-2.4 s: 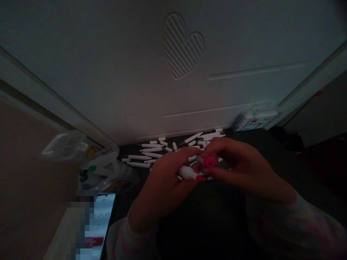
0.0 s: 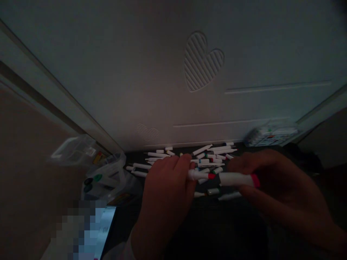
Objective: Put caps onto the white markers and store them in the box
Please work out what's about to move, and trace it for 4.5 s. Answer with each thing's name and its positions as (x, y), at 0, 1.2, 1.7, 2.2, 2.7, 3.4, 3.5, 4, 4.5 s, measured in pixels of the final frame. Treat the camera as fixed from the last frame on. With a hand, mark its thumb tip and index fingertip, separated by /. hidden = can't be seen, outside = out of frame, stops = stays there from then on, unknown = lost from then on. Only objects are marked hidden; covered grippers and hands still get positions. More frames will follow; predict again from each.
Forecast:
white dual-tip marker with pink-red nibs: (179, 173) (172, 168) (171, 166) (171, 168) (174, 169) stops
white marker cap with pink end: (239, 180) (231, 180) (225, 178) (221, 179) (219, 179) (224, 178) (224, 178) (223, 179) (222, 185)
left hand: (190, 168)/(192, 164) (178, 167)/(188, 158) (177, 165)/(188, 154) (186, 166)/(189, 152) (192, 169)/(193, 153) (214, 184)/(201, 163) (214, 182)/(200, 160) (212, 182)/(199, 171) (213, 183)/(198, 177)
right hand: (238, 188)/(244, 178) (232, 188)/(241, 184) (228, 189)/(230, 181) (226, 190)/(226, 182) (225, 189)/(223, 184) (228, 188)/(225, 181) (229, 187)/(225, 182) (226, 191)/(224, 174) (228, 196)/(225, 184)

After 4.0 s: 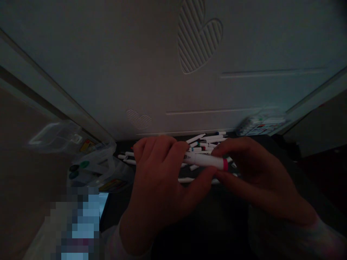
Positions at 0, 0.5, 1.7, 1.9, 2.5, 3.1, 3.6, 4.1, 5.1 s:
white dual-tip marker with pink-red nibs: (165, 152) (165, 153) (186, 163) (191, 166) (190, 164) (199, 152) (210, 146) (247, 154) (251, 157)
white marker cap with pink end: (213, 162) (211, 167) (201, 177) (166, 157) (159, 155) (169, 148) (164, 165) (195, 173) (197, 170)
right hand: (215, 173)/(214, 157) (216, 178)/(214, 166) (204, 184)/(203, 167) (203, 176)/(203, 164) (192, 172)/(187, 165) (199, 156)/(199, 150) (228, 151)/(204, 156) (242, 149)/(229, 154) (261, 144)/(233, 155)

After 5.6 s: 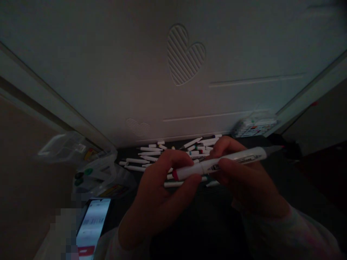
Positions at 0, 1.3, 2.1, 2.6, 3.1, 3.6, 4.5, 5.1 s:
white dual-tip marker with pink-red nibs: (232, 160) (234, 161) (239, 152) (246, 157) (251, 164) (244, 165) (230, 160) (236, 158)
white marker cap with pink end: (188, 172) (184, 172) (168, 169) (171, 168) (178, 170) (190, 171) (214, 187) (207, 172)
left hand: (195, 175)/(193, 168) (190, 175)/(190, 170) (170, 172)/(170, 167) (171, 170)/(172, 166) (179, 177)/(180, 166) (189, 177)/(197, 168) (210, 194)/(218, 178) (193, 174)/(195, 176)
right hand: (219, 160)/(218, 161) (219, 169)/(218, 161) (243, 155)/(238, 152) (256, 153)/(242, 155) (259, 160)/(243, 163) (240, 164)/(230, 164) (223, 140)/(227, 160) (233, 136)/(231, 158)

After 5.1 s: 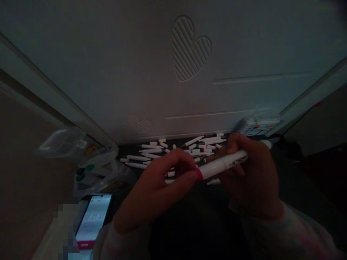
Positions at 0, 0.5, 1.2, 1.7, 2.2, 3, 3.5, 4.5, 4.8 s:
white dual-tip marker with pink-red nibs: (241, 156) (219, 172) (235, 179) (238, 182) (233, 180) (234, 179) (224, 167) (222, 181) (219, 171)
white marker cap with pink end: (210, 170) (185, 193) (204, 198) (201, 200) (199, 199) (205, 198) (193, 188) (192, 200) (188, 192)
left hand: (196, 172)/(198, 174) (164, 147)/(187, 162) (199, 166)/(203, 182) (198, 167)/(204, 171) (199, 168)/(204, 165) (200, 174)/(208, 174) (177, 150)/(191, 163) (183, 170)/(204, 188) (160, 161)/(188, 175)
right hand: (238, 134)/(235, 156) (204, 154)/(209, 179) (209, 178)/(215, 187) (203, 184)/(218, 184) (211, 159)/(226, 187) (209, 164)/(219, 186) (207, 149)/(213, 173) (211, 156)/(209, 178) (205, 151)/(209, 173)

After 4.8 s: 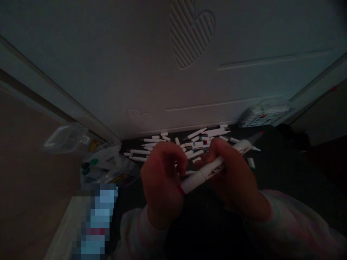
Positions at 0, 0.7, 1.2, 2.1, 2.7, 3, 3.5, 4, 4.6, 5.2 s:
white dual-tip marker with pink-red nibs: (223, 161) (238, 135) (210, 175) (200, 189) (200, 191) (200, 190) (203, 180) (198, 172) (177, 153) (174, 150)
white marker cap with pink end: (192, 183) (191, 150) (164, 141) (173, 152) (172, 156) (177, 160) (192, 154) (200, 150) (213, 149) (217, 148)
left hand: (161, 152)/(191, 166) (190, 162)/(192, 149) (162, 143)/(160, 131) (170, 156)/(171, 139) (165, 158)/(175, 145) (167, 159)/(182, 150) (186, 164)/(186, 131) (201, 169)/(204, 156) (193, 157)/(200, 148) (184, 154)/(193, 144)
right hand: (209, 141)/(213, 164) (245, 105)/(238, 137) (185, 180)/(204, 199) (180, 206)/(198, 207) (179, 205)/(198, 208) (179, 202)/(195, 207) (180, 187)/(194, 194) (184, 185)/(182, 177) (206, 158)/(202, 146) (212, 155)/(206, 145)

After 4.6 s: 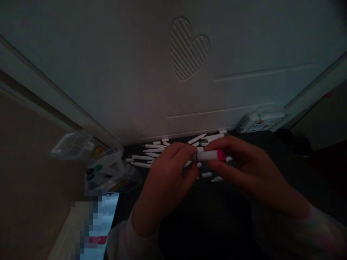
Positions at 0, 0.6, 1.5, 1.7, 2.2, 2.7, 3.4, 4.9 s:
white dual-tip marker with pink-red nibs: (178, 159) (175, 156) (175, 157) (175, 158) (172, 161) (173, 165) (171, 169) (182, 146)
white marker cap with pink end: (211, 155) (215, 155) (210, 156) (210, 157) (204, 169) (203, 178) (199, 190) (218, 145)
left hand: (193, 163)/(200, 154) (185, 160)/(193, 150) (190, 159)/(196, 151) (190, 161)/(195, 153) (221, 184)/(196, 161) (224, 182)/(193, 174) (213, 191)/(192, 179) (186, 150)/(184, 138)
right hand: (205, 164)/(201, 152) (211, 161)/(205, 152) (210, 165)/(207, 153) (208, 167)/(205, 154) (205, 178)/(201, 169) (207, 186)/(198, 179) (205, 200)/(201, 188) (208, 150)/(211, 145)

